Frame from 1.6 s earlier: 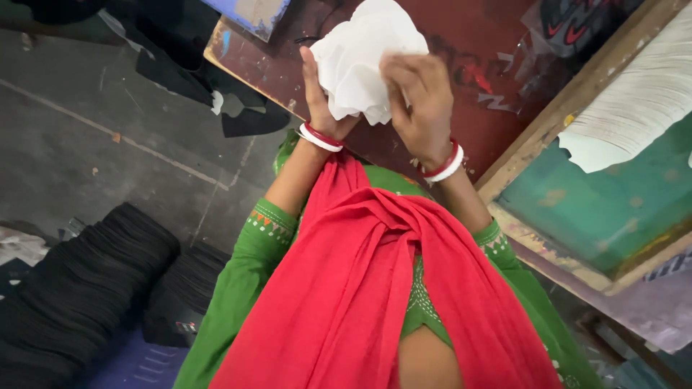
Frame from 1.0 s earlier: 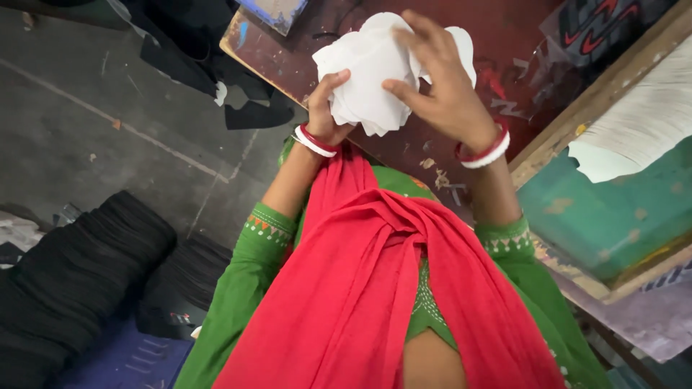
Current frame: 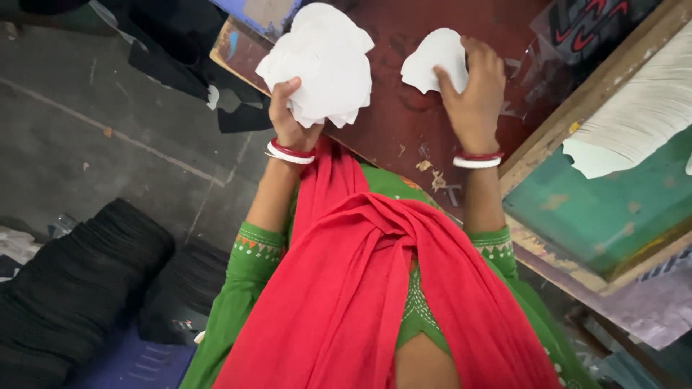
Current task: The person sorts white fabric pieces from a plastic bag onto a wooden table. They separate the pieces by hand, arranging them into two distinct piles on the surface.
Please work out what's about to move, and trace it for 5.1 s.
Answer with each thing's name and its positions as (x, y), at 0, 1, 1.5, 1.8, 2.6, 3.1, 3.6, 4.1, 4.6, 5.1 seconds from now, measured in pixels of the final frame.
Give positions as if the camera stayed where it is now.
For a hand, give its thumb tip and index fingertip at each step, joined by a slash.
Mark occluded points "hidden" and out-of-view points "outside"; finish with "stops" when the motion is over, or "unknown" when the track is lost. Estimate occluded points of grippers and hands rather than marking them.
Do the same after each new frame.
bunch of white fabric pieces: (319, 67) (363, 70) (355, 55) (346, 55) (343, 65) (349, 68) (348, 76) (343, 71) (348, 73) (349, 73)
white fabric piece: (437, 59) (460, 78) (460, 78) hidden hidden hidden hidden hidden hidden hidden
white fabric piece: hidden (398, 92) (466, 52) (477, 55) (440, 54) (430, 50) (424, 47) stops
left hand: (294, 82)/(309, 52) (351, 94)/(361, 58) (326, 66)/(349, 48) (324, 65)/(346, 48) (322, 78)/(342, 60) (325, 77)/(346, 60) (309, 69)/(350, 56) (305, 67)/(344, 51) (319, 70)/(355, 60) (321, 71)/(355, 72)
right hand: (444, 63)/(462, 44) (403, 86)/(422, 54) (486, 86)/(500, 78) (508, 81)/(516, 69) (437, 86)/(460, 11) (427, 78)/(434, 10) (349, 106)/(346, 54) (372, 77)/(406, 47) (368, 93)/(384, 54) (370, 99)/(377, 88)

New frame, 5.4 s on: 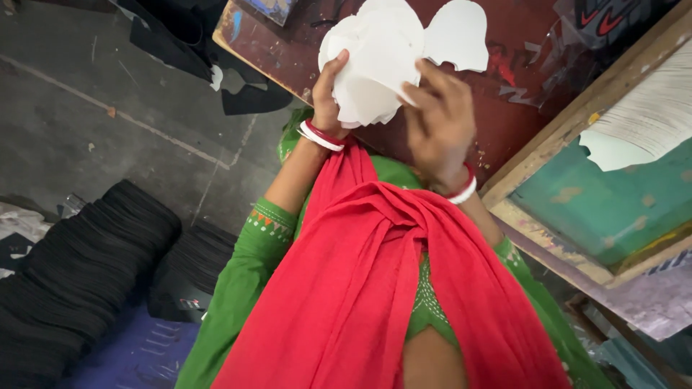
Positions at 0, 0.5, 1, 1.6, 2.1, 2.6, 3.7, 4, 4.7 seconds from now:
bunch of white fabric pieces: (370, 63) (343, 64) (348, 67) (335, 62) (337, 62) (337, 66) (332, 63) (335, 63) (340, 57)
white fabric piece: (384, 68) (440, 43) hidden hidden hidden hidden hidden hidden hidden
white fabric piece: hidden hidden (417, 47) (443, 41) (429, 38) (433, 34) stops
left hand: (341, 53)/(376, 45) (317, 67)/(352, 52) (323, 63)/(355, 51) (306, 56)/(335, 40) (304, 59)/(331, 40) (290, 53)/(337, 37) (302, 55)/(337, 42) (303, 53)/(338, 42) (312, 59)/(342, 45)
right hand: (412, 92)/(420, 80) (451, 56)/(467, 33) (452, 70)/(445, 48) (497, 55)/(483, 48) (434, 72)/(429, 6) (337, 100)/(333, 41) (360, 76)/(375, 56) (366, 81)/(376, 72) (383, 68)/(405, 46)

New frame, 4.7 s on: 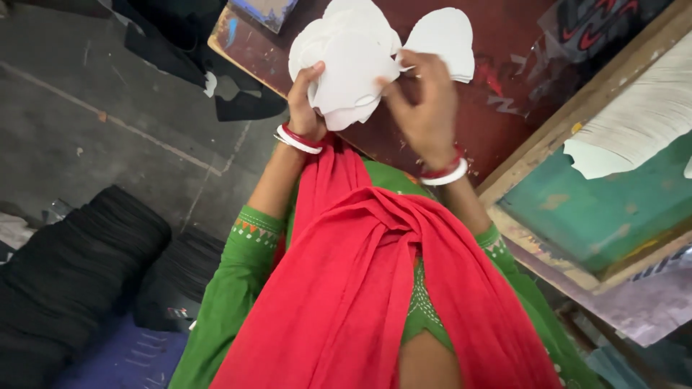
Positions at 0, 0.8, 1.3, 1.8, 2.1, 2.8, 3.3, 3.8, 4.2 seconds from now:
white fabric piece: (353, 71) (448, 37) (448, 37) hidden hidden hidden hidden hidden hidden
white fabric piece: hidden (358, 61) (355, 65) (455, 52) (434, 51) (461, 51) (446, 55) hidden hidden
white fabric piece: hidden hidden hidden hidden hidden hidden (351, 76) (435, 53) (449, 51)
right hand: (387, 76)/(409, 57) (398, 62)/(409, 53) (386, 71)/(391, 64) (434, 28)/(426, 29) (437, 39)/(433, 13) (493, 25)/(492, 25) (356, 81)/(363, 39) (473, 64)/(461, 56) (495, 43)/(482, 50)

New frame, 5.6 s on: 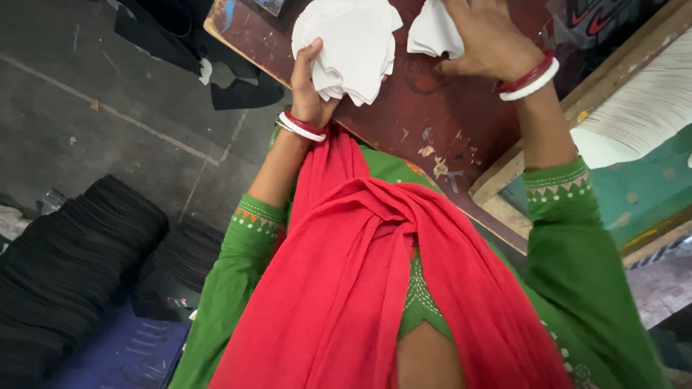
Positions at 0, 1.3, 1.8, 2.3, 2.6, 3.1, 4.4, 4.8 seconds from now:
bunch of white fabric pieces: (346, 45) (339, 39) (349, 35) (342, 26) (338, 25) (349, 33) (349, 34) (355, 34)
white fabric piece: hidden (344, 43) (464, 9) (456, 11) (456, 11) hidden hidden hidden
white fabric piece: hidden hidden hidden (356, 44) outside (462, 22) hidden hidden
white fabric piece: hidden hidden hidden hidden hidden (369, 46) outside (460, 14)
left hand: (315, 41)/(347, 27) (286, 38)/(330, 16) (302, 32)/(340, 14) (314, 40)/(338, 21) (310, 40)/(329, 16) (325, 56)/(348, 40) (332, 60)/(348, 43) (348, 79)/(348, 70)

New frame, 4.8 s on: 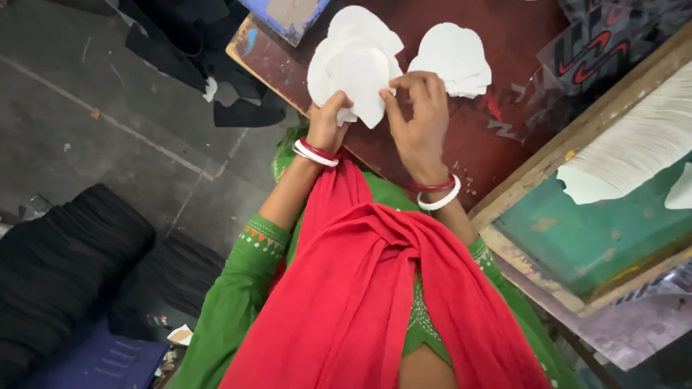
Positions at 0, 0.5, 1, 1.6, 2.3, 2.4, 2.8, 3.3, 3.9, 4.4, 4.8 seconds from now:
bunch of white fabric pieces: (354, 65) (352, 76) (354, 63) (362, 69) (367, 71) (366, 69) (361, 72) (345, 71) (367, 95) (365, 89) (369, 71)
white fabric piece: (360, 83) (445, 70) (451, 49) hidden hidden hidden hidden hidden hidden hidden hidden
white fabric piece: hidden (360, 91) (375, 81) (465, 53) (465, 53) (465, 53) hidden hidden hidden hidden hidden
white fabric piece: hidden hidden hidden (370, 77) (377, 96) (375, 93) (457, 62) (461, 51) hidden hidden hidden
white fabric piece: hidden hidden hidden hidden hidden hidden (371, 87) (391, 86) (457, 52) stops
left hand: (345, 105)/(346, 96) (343, 109)/(346, 91) (353, 101)/(357, 91) (340, 85)/(361, 79) (346, 78)/(374, 74) (346, 77)/(374, 73) (336, 75)/(360, 65) (313, 78)/(342, 58) (319, 76)/(367, 67) (307, 73)/(367, 61) (323, 73)/(359, 58)
right hand: (381, 94)/(393, 84) (476, 55)/(487, 47) (406, 100)/(423, 86) (416, 89)/(432, 69) (402, 108)/(415, 81) (405, 101)/(412, 89) (477, 84)/(483, 78) (422, 98)/(430, 90) (372, 101)/(381, 60) (378, 88)/(393, 74) (384, 98)/(401, 74)

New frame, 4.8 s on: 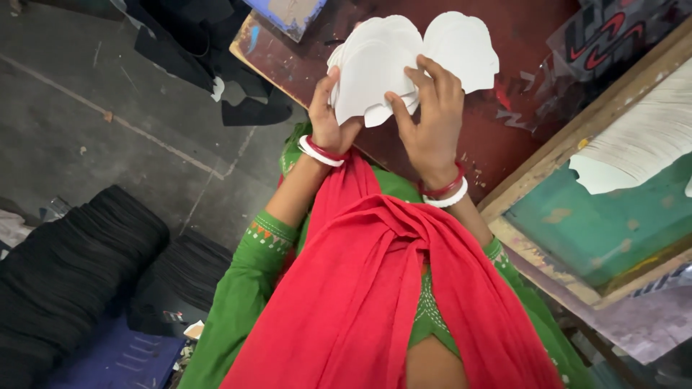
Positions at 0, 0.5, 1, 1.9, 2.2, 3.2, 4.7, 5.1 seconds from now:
bunch of white fabric pieces: (375, 69) (353, 73) (351, 70) (357, 70) (355, 68) (358, 72) (364, 71) (357, 74)
white fabric piece: (373, 78) (463, 64) (456, 51) hidden hidden hidden hidden hidden
white fabric piece: hidden (350, 74) (357, 77) (462, 47) (462, 47) hidden hidden hidden
white fabric piece: hidden hidden hidden (366, 66) (362, 64) (479, 37) (457, 43) hidden
white fabric piece: hidden hidden hidden hidden hidden hidden (384, 68) (517, 34)
left hand: (330, 71)/(366, 57) (307, 69)/(335, 50) (318, 74)/(338, 57) (330, 75)/(343, 56) (329, 71)/(340, 54) (337, 75)/(348, 57) (347, 81)/(355, 63) (341, 80)/(347, 64)
right hand: (390, 96)/(408, 73) (486, 82)/(500, 82) (368, 95)/(393, 73) (413, 70)/(433, 59) (407, 77)/(415, 69) (491, 71)/(503, 71) (417, 75)/(430, 68) (516, 68)/(529, 71)

